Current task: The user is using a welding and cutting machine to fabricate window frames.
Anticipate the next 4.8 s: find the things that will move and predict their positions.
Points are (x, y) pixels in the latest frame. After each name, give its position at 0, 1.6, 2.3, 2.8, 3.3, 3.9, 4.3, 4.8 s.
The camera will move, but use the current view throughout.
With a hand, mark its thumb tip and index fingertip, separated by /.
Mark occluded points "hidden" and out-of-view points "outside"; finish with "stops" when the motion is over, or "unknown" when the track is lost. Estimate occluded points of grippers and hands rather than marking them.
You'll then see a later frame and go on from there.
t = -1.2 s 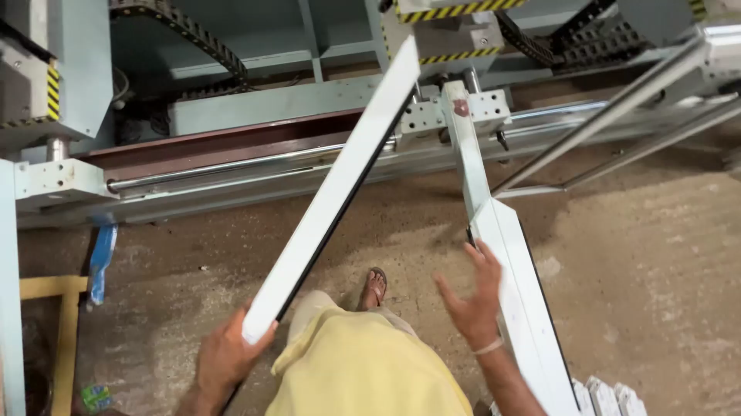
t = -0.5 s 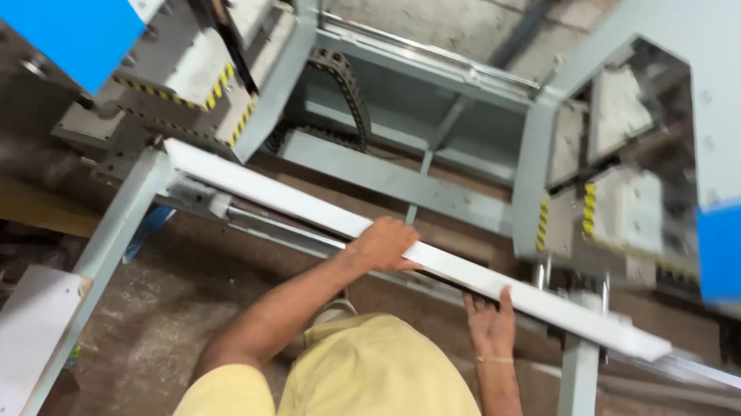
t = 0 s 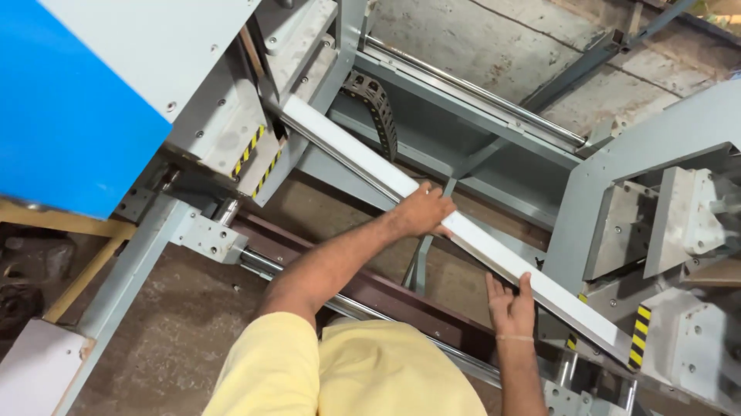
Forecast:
long white mitred window profile: (454, 229) (432, 134) (448, 151) (472, 160) (484, 156) (475, 154) (447, 163) (467, 157)
right hand: (528, 276)/(514, 269) (523, 167)/(509, 173) (523, 180)/(509, 184) (532, 179)/(512, 181) (547, 176)/(523, 182) (537, 178)/(514, 186) (526, 209)/(508, 215) (474, 342)/(472, 343)

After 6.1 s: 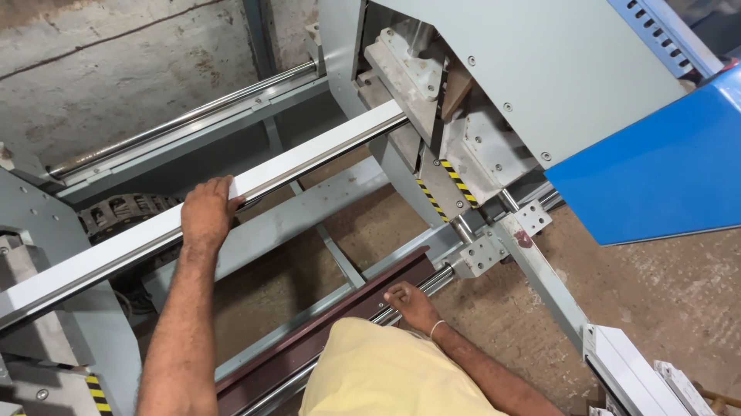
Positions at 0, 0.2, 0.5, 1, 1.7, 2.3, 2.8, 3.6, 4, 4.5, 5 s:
long white mitred window profile: (208, 206) (205, 207) (207, 211) (272, 181) hidden hidden hidden hidden (208, 245) (286, 144) (261, 155)
short white mitred window profile: (643, 372) (643, 372) (643, 372) (643, 372) (643, 372) (643, 372) (643, 372) (643, 372) (643, 372) (643, 372) outside
left hand: (243, 200)/(227, 178) (238, 204)/(222, 183) (236, 204)/(219, 184) (233, 205)/(217, 191) (444, 275)/(433, 247) (536, 334)/(543, 318) (535, 339)/(540, 325) (522, 372)/(528, 353) (502, 318)/(508, 292) (245, 169)/(224, 154) (401, 226)/(383, 215)
right hand: (386, 296)/(390, 295) (392, 296)/(397, 294) (393, 301)/(397, 299) (426, 314)/(426, 312) (573, 263)/(565, 258) (528, 253)/(526, 243) (533, 252)/(533, 248) (502, 279)/(494, 274) (525, 273)/(522, 252) (645, 339)/(652, 330) (667, 411)/(676, 402)

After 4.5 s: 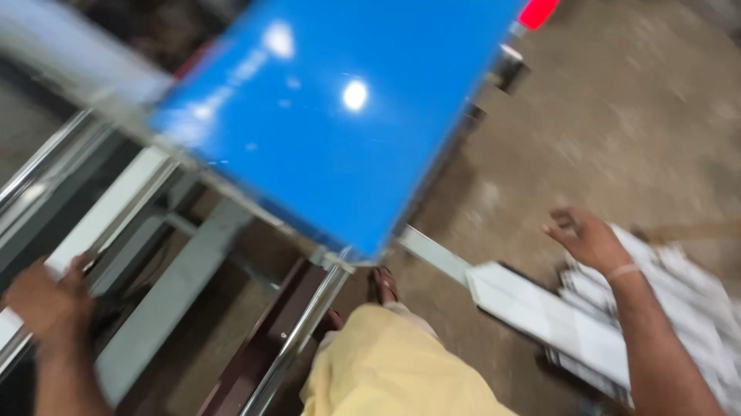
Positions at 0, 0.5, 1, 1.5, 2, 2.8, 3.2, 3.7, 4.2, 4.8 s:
long white mitred window profile: (87, 237) (81, 261) (75, 285) (69, 308) stops
short white mitred window profile: (550, 324) (550, 324) (550, 324) (650, 283) (410, 216) (343, 164) (333, 159) stops
short white mitred window profile: (562, 305) (638, 291) (637, 264) (610, 260) (578, 259) (591, 266) (508, 301) outside outside outside
left hand: (77, 275)/(47, 272) (260, 246)/(241, 242) (465, 267)/(455, 265) (493, 249)/(486, 254) (368, 198)/(350, 204) (305, 154)/(289, 155) (407, 339)/(398, 336) outside outside outside
right hand: (546, 228)/(555, 213) (582, 291)/(594, 274) (595, 279)/(591, 269) (586, 281)/(580, 253) (588, 291)/(587, 259) (589, 295)/(590, 267) (540, 286)/(531, 255) outside outside outside

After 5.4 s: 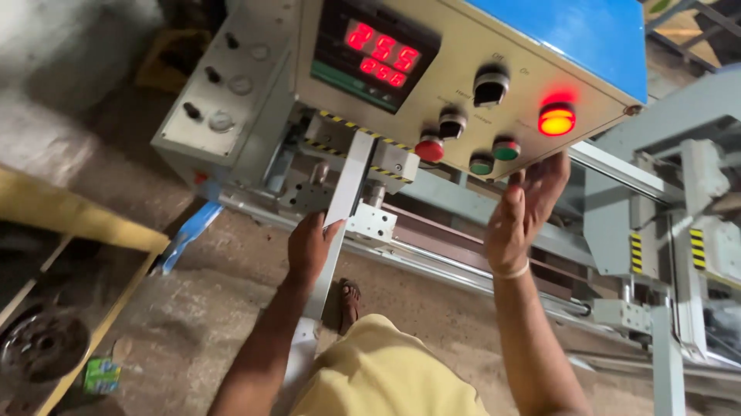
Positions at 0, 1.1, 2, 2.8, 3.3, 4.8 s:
short white mitred window profile: (689, 303) (689, 303) (689, 303) (689, 303) (689, 303) (642, 331)
short white mitred window profile: (350, 179) (355, 187) (365, 189) (386, 157) stops
left hand: (344, 223)/(329, 218) (346, 221)/(331, 213) (352, 224)/(338, 216) (394, 270)/(376, 256) (617, 360)/(620, 337) outside
right hand: (514, 188)/(548, 144) (499, 173)/(563, 147) (405, 286)/(426, 243) outside outside (657, 370)/(663, 370)

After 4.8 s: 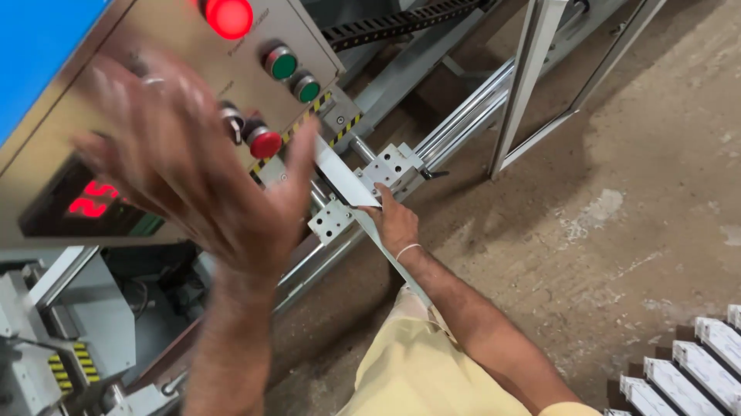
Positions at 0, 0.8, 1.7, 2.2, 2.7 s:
left hand: (313, 144)/(212, 100) (267, 87)/outside unknown
right hand: (361, 207)/(379, 184) (362, 204)/(379, 181) (360, 200)/(375, 177) (364, 195)/(379, 173) (368, 193)/(373, 175)

